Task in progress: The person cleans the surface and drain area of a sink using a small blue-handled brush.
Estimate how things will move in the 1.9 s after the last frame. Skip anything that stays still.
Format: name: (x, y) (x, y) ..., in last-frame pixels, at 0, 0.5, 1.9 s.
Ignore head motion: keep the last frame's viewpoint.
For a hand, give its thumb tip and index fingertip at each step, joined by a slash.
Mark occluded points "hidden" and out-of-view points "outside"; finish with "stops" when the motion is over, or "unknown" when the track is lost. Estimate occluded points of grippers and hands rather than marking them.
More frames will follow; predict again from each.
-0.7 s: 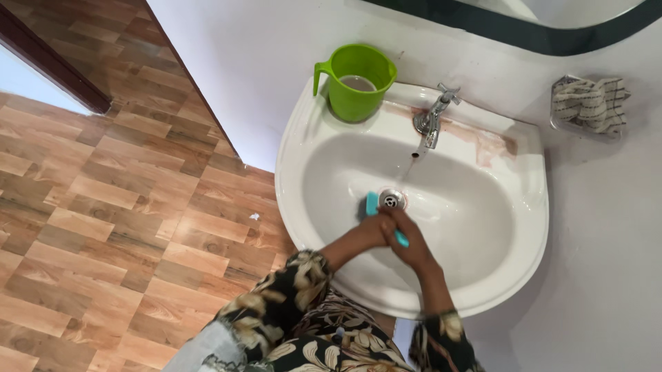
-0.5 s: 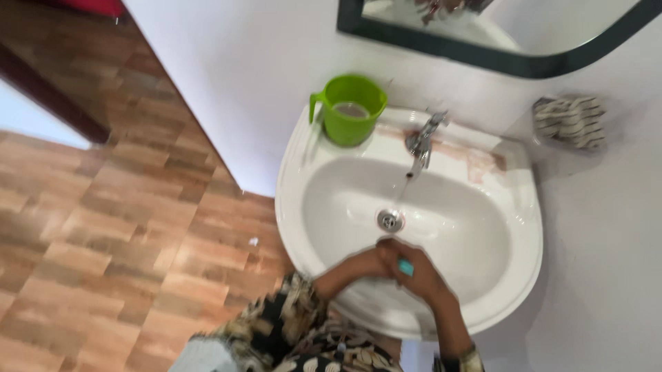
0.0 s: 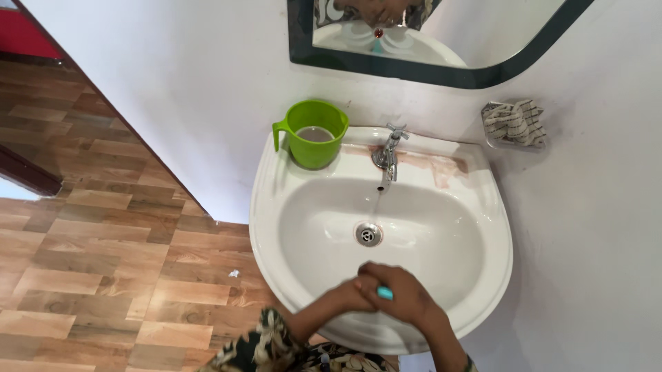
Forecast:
small blue-handled brush: (381, 287) (391, 283) (405, 257)
left hand: (384, 300)/(387, 290) (395, 295)/(397, 285) (402, 271)/(402, 266)
right hand: (363, 288)/(364, 276) (372, 294)/(373, 281) (393, 265)/(398, 254)

